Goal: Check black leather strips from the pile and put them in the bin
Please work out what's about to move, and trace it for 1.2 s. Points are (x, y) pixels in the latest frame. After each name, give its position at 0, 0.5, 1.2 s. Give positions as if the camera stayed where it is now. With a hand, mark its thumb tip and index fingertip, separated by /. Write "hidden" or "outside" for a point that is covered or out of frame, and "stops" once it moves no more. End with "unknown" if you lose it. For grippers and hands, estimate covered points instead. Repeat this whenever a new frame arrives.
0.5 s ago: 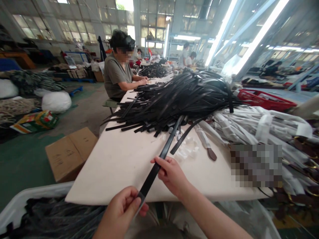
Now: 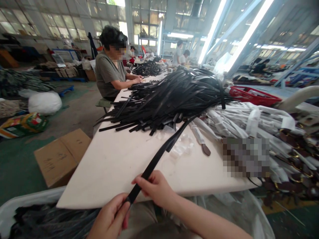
black leather strip: (155, 161) (151, 193) (138, 184)
clear plastic sleeve: (125, 210) (124, 209) (125, 191)
left hand: (132, 198)/(132, 204) (132, 203)/(129, 187) (128, 189)/(131, 175)
right hand: (140, 174)/(136, 184) (150, 186)/(146, 194) (150, 166)/(151, 177)

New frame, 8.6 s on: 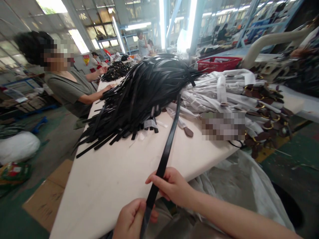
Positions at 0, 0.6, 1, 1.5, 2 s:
black leather strip: (163, 161) (147, 189) (123, 210) outside outside
clear plastic sleeve: (145, 222) (136, 236) outside outside outside
left hand: (147, 197)/(156, 213) (143, 195)/(152, 208) (124, 203)/(132, 218) outside outside
right hand: (148, 178)/(145, 188) (149, 170)/(142, 170) (131, 173)/(127, 173) (84, 206)/(86, 210) outside

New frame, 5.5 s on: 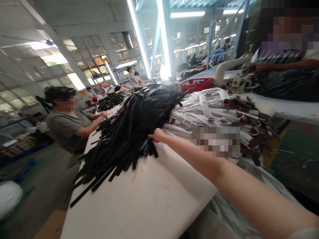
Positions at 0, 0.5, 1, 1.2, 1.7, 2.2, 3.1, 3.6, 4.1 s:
black leather strip: (162, 120) (170, 158) (181, 158) (184, 157) (182, 161) (175, 176) (160, 227) outside outside
right hand: (146, 132)/(147, 134) (169, 211)/(174, 224) (159, 210)/(158, 213) (163, 210)/(163, 212) (165, 224)/(162, 221) (166, 206)/(162, 210) (160, 181)/(150, 191) (129, 219)/(121, 229) outside

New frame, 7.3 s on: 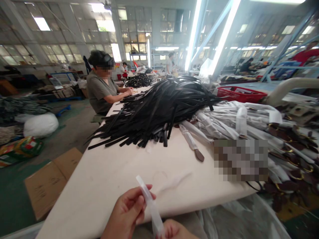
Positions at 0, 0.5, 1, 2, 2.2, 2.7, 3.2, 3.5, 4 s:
clear plastic sleeve: (155, 216) (154, 220) (152, 227) (153, 220) (150, 219) (145, 221) (145, 216) (141, 217) (132, 220)
left hand: (146, 194)/(151, 188) (148, 195)/(151, 192) (149, 198)/(145, 202) (153, 200)/(149, 203) (152, 200)/(143, 211) (145, 196)/(133, 206) (143, 196)/(138, 202) (141, 195)/(135, 204) (138, 198)/(129, 206)

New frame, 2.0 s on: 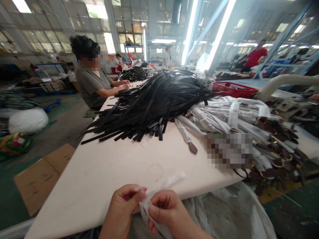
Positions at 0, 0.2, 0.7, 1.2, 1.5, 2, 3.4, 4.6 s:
black leather strip: hidden hidden hidden hidden hidden hidden (164, 139) (157, 155)
clear plastic sleeve: (147, 209) (144, 208) (139, 210) (139, 206) (136, 207) (126, 210) (141, 199) (134, 209)
left hand: (147, 191)/(143, 194) (146, 191)/(138, 202) (139, 187)/(128, 197) (137, 187)/(132, 193) (135, 186)/(129, 195) (133, 189)/(123, 198) (144, 198)/(141, 198) (141, 198)/(134, 206)
right hand: (147, 209)/(148, 215) (143, 211)/(144, 210) (149, 192)/(151, 201) (140, 196)/(141, 202) (141, 194)/(143, 202) (160, 136)/(162, 141) (145, 178)/(155, 184) (147, 165)/(147, 175)

